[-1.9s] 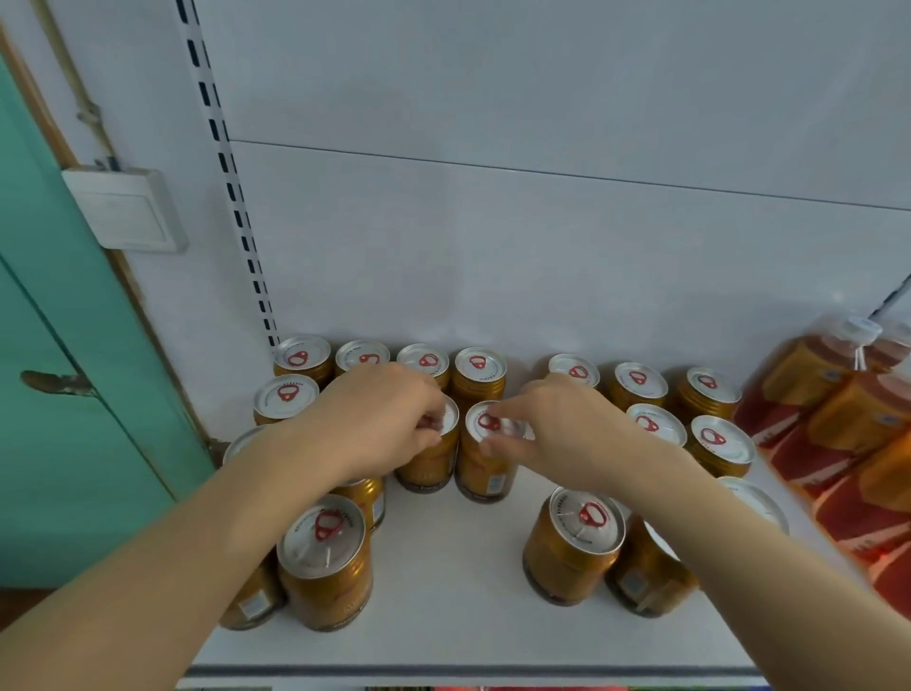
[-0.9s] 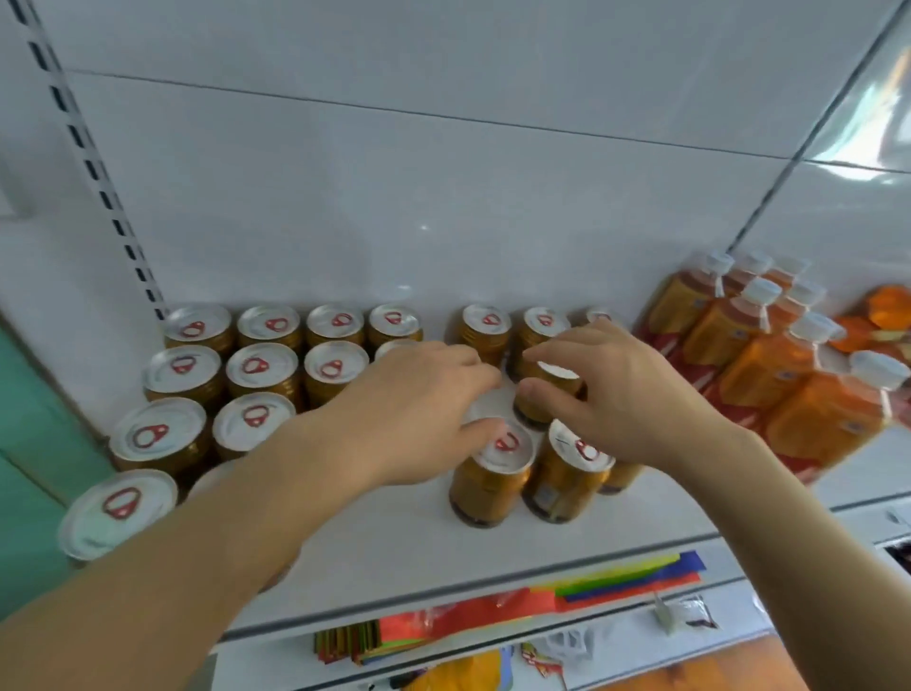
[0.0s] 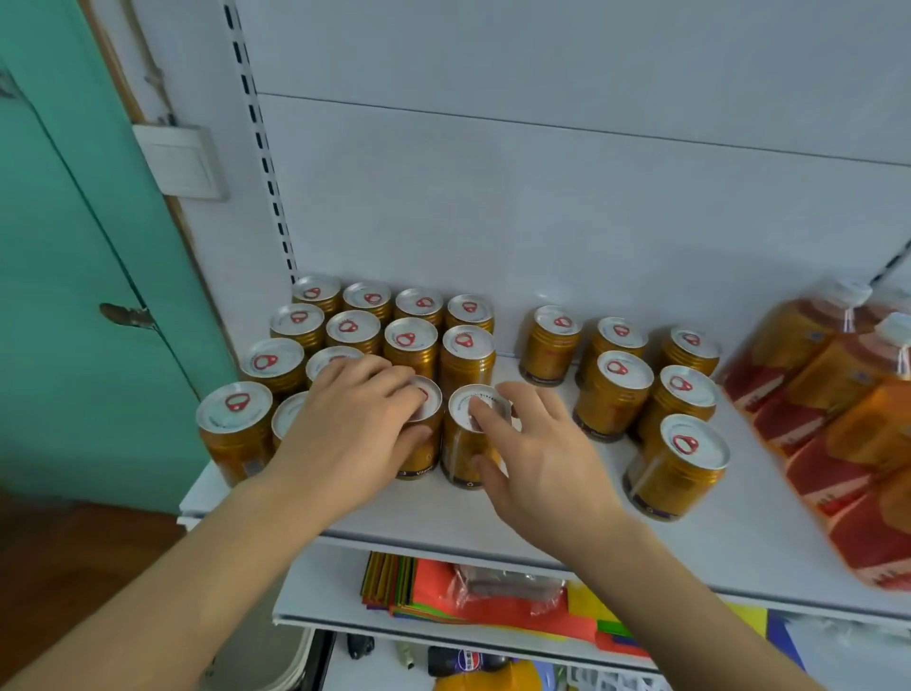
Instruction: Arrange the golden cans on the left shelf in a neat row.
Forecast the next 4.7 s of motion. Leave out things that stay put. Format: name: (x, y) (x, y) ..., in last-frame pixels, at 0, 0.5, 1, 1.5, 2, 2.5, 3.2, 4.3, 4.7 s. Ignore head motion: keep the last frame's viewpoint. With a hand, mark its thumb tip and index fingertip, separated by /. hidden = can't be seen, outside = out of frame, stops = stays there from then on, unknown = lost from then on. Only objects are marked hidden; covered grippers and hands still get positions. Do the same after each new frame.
golden can: (419, 427) (411, 406) (412, 403) (403, 385) stops
golden can: (473, 435) (460, 412) (459, 411) (465, 394) stops
golden can: (675, 466) (675, 466) (675, 466) (657, 466) (698, 469) (546, 483) (450, 474) stops
golden can: (613, 395) (613, 395) (613, 395) (613, 395) (614, 417) (480, 470) (397, 454) (389, 460) (387, 463)
left hand: (419, 441)/(412, 410) (421, 417)/(409, 393) (430, 403)/(417, 375) (570, 420)/(571, 363) (613, 424)/(614, 400) (480, 499)/(470, 458) (382, 488)/(395, 441) (433, 449)/(421, 400) (558, 364)/(546, 317)
right hand: (488, 465)/(490, 417) (473, 440)/(480, 392) (468, 438)/(476, 391) (636, 451)/(664, 408) (668, 495)/(670, 442) (533, 511)/(548, 462) (456, 503)/(476, 448) (450, 494)/(504, 404) (599, 389)/(624, 354)

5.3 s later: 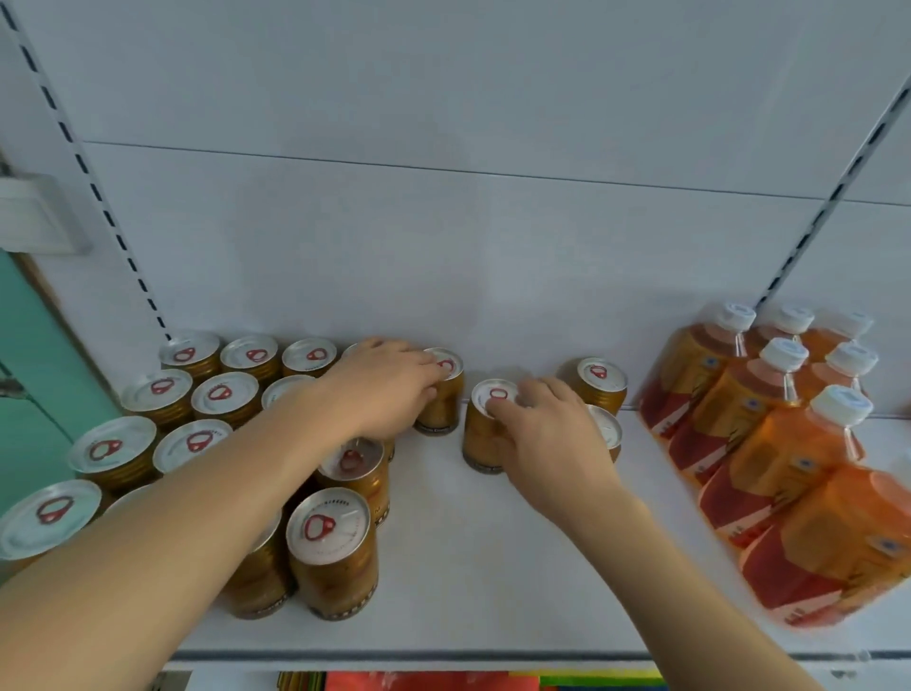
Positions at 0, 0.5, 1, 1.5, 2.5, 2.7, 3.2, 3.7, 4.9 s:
golden can: (440, 390) (429, 366) (431, 365) (423, 365) stops
golden can: (488, 425) (425, 428) (425, 407) stops
golden can: (604, 432) (604, 432) (604, 432) (586, 459) (428, 487) (427, 484) (432, 456) stops
golden can: (598, 385) (598, 385) (598, 385) (599, 385) (503, 549) (450, 571) (410, 569) stops
left hand: (434, 386)/(446, 370) (411, 374)/(430, 362) (426, 383)/(434, 356) (595, 461)/(593, 418) (439, 470)/(432, 462) (438, 465)/(440, 456) (359, 402)/(382, 382) (427, 478)/(434, 423) (443, 469)/(442, 412)
right hand: (512, 450)/(502, 422) (438, 445)/(442, 411) (447, 434)/(464, 392) (619, 409)/(593, 361) (526, 565)/(504, 505) (467, 582)/(458, 520) (413, 579)/(441, 488) (409, 594)/(444, 478) (429, 599)/(451, 470)

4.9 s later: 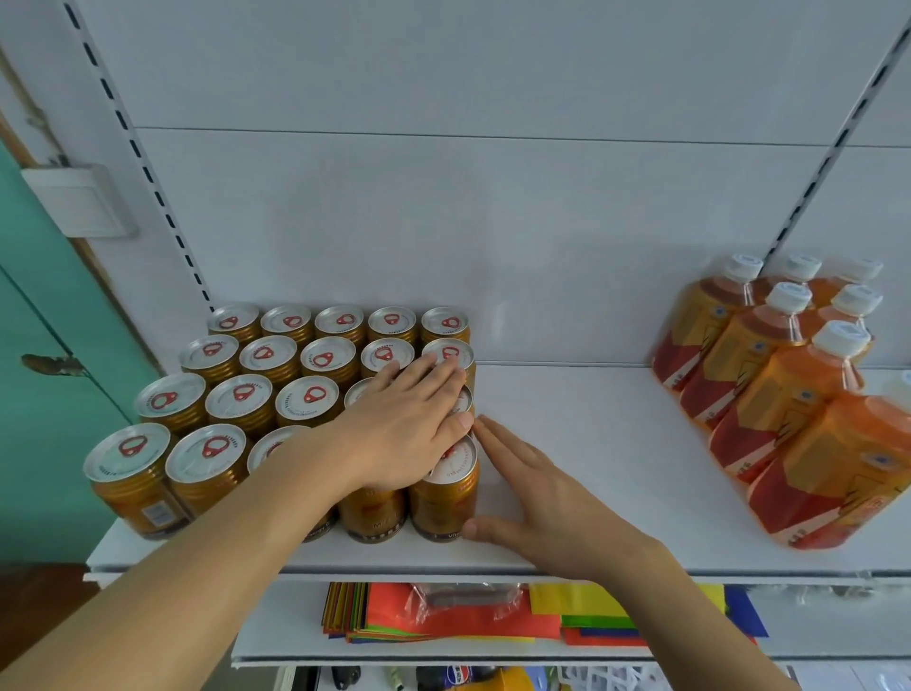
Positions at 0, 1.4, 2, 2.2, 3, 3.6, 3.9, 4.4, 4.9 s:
left hand: (466, 413)/(463, 366) (473, 411)/(457, 353) (483, 422)/(459, 353) (482, 422)/(460, 352) (307, 508)/(317, 379) (224, 511)/(244, 364) (241, 507)/(255, 381) (169, 394)/(187, 358) (172, 367)/(196, 316)
right hand: (458, 523)/(473, 415) (463, 506)/(461, 384) (468, 497)/(463, 353) (466, 496)/(462, 354) (331, 519)/(377, 389) (246, 522)/(300, 393) (247, 511)/(293, 390) (162, 445)/(220, 369) (152, 432)/(221, 351)

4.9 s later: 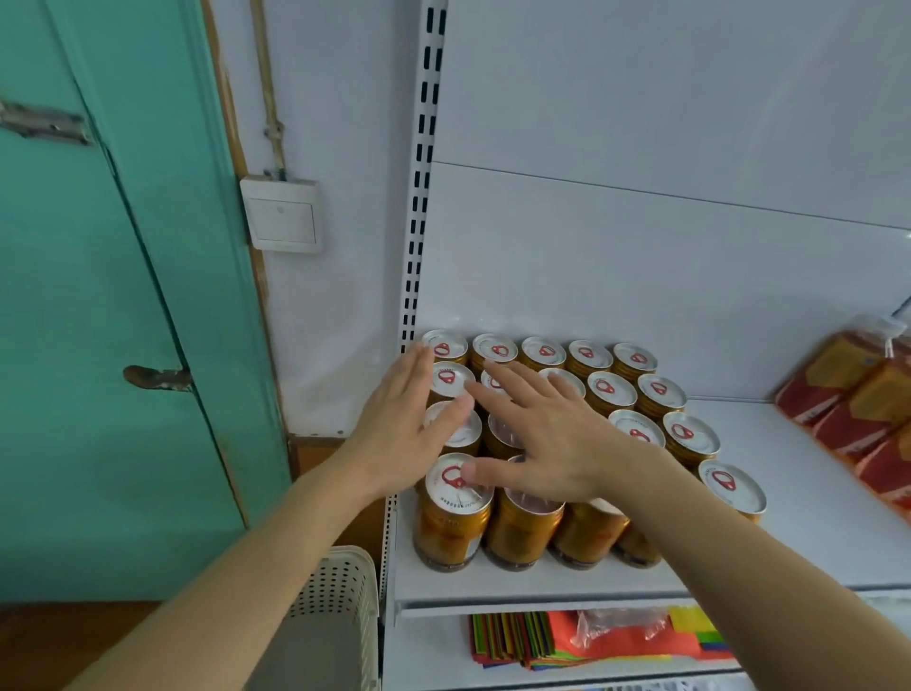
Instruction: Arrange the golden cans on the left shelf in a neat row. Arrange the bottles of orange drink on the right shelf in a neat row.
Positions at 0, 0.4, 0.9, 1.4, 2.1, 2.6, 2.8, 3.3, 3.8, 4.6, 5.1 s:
left hand: (469, 396)/(434, 342) (487, 407)/(459, 356) (454, 367)/(448, 336) (472, 363)/(450, 320) outside/(849, 416) outside outside outside outside outside outside
right hand: (462, 460)/(466, 378) (463, 458)/(463, 382) (459, 455)/(459, 378) (469, 446)/(475, 366) outside outside outside outside outside outside outside

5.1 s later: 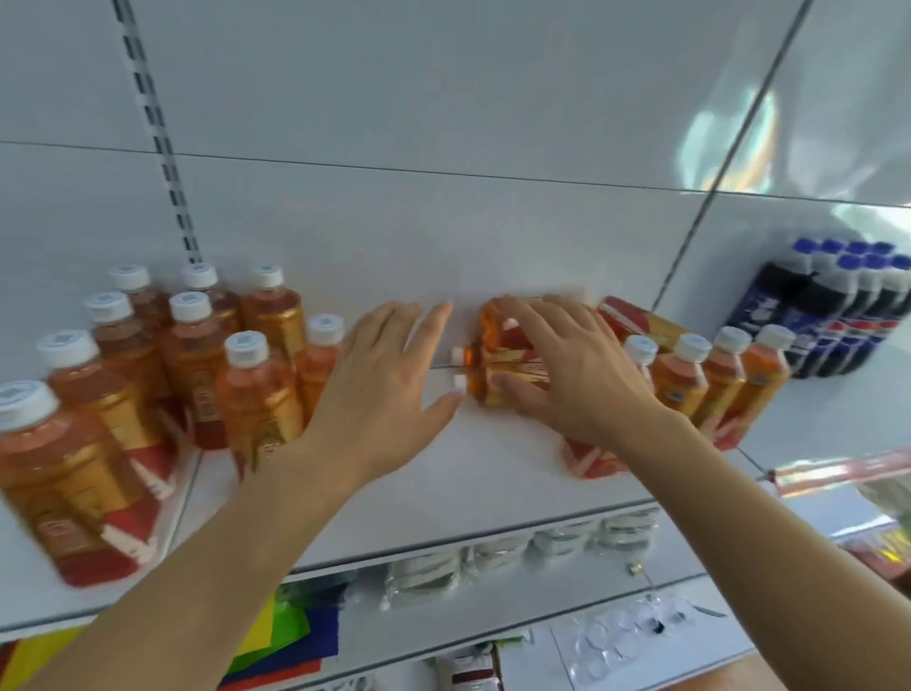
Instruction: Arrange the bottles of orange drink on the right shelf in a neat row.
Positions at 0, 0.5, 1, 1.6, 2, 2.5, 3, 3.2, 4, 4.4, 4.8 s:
orange drink bottle: (615, 420) (628, 404) (482, 429) (348, 443) (352, 436) (356, 426) stops
orange drink bottle: (678, 382) (682, 408) (550, 414) (408, 419) (420, 384) stops
orange drink bottle: (510, 322) (510, 322) (510, 322) (510, 322) (510, 322) (510, 322) (541, 317) (543, 317) (547, 290) (499, 329) (483, 393)
orange drink bottle: (641, 323) (641, 323) (641, 323) (641, 323) (641, 323) (641, 323) (641, 323) (641, 323) (635, 337) (627, 304) (587, 358)
left hand: (457, 392)/(434, 309) (649, 421)/(625, 333) (492, 436)/(456, 346) (365, 452)/(302, 350) (427, 397)/(387, 321) (564, 331)/(541, 276) (552, 337)/(537, 294) (559, 336)/(539, 298) (568, 302)/(529, 259) (536, 337)/(488, 280) (527, 423)/(468, 369)
right hand: (498, 369)/(511, 294) (662, 413)/(645, 333) (527, 420)/(501, 330) (392, 421)/(376, 326) (472, 380)/(482, 298) (576, 338)/(587, 273) (622, 305)/(628, 251) (631, 306)/(634, 259) (665, 363)/(629, 325) (620, 330)/(584, 279) (532, 374)/(496, 326)

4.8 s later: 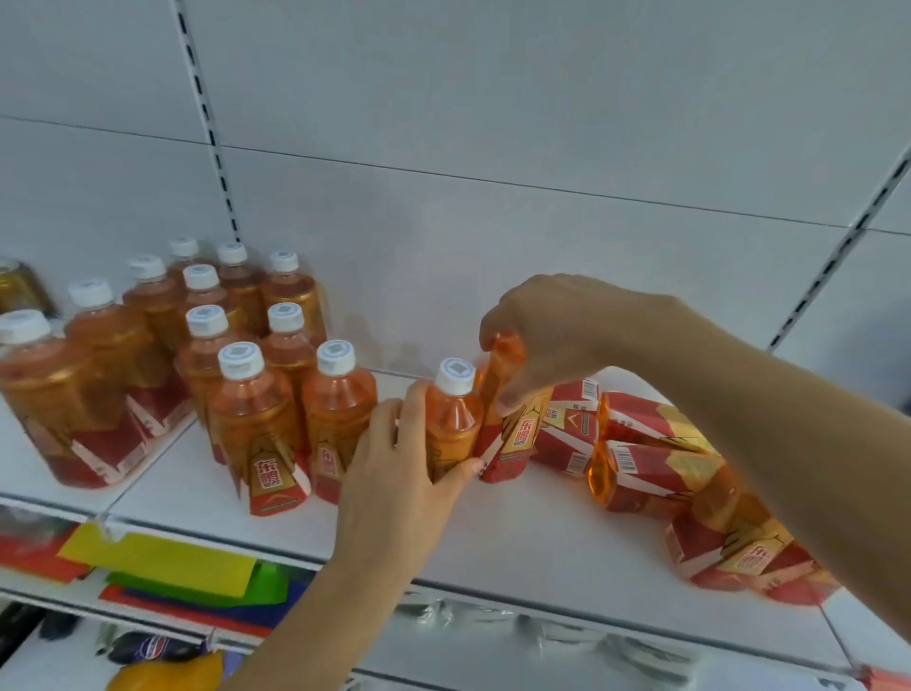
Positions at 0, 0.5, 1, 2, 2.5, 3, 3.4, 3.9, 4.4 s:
orange drink bottle: (450, 423) (411, 443) (403, 441) (396, 484) stops
orange drink bottle: (510, 410) (428, 370) (415, 361) (422, 374) stops
orange drink bottle: (562, 439) (562, 439) (562, 439) (541, 437) (544, 430) (497, 434) (480, 420) (475, 419) (478, 385)
orange drink bottle: (574, 395) (574, 395) (574, 395) (574, 395) (574, 395) (562, 411) (541, 395) (524, 365) (546, 346)
left hand: (482, 471)/(425, 391) (445, 492)/(366, 407) (427, 460)/(343, 394) (512, 453)/(519, 393) (544, 442)/(539, 372) (523, 411)/(539, 389) (502, 408)/(500, 350) (516, 405)/(503, 342) (636, 412)/(618, 381)
right hand: (484, 415)/(478, 351) (391, 375)/(414, 336) (403, 349)/(423, 307) (525, 359)/(528, 313) (519, 346)/(522, 309) (528, 417)/(533, 391) (521, 411)/(527, 385) (520, 391)/(537, 354) (615, 353)/(622, 298)

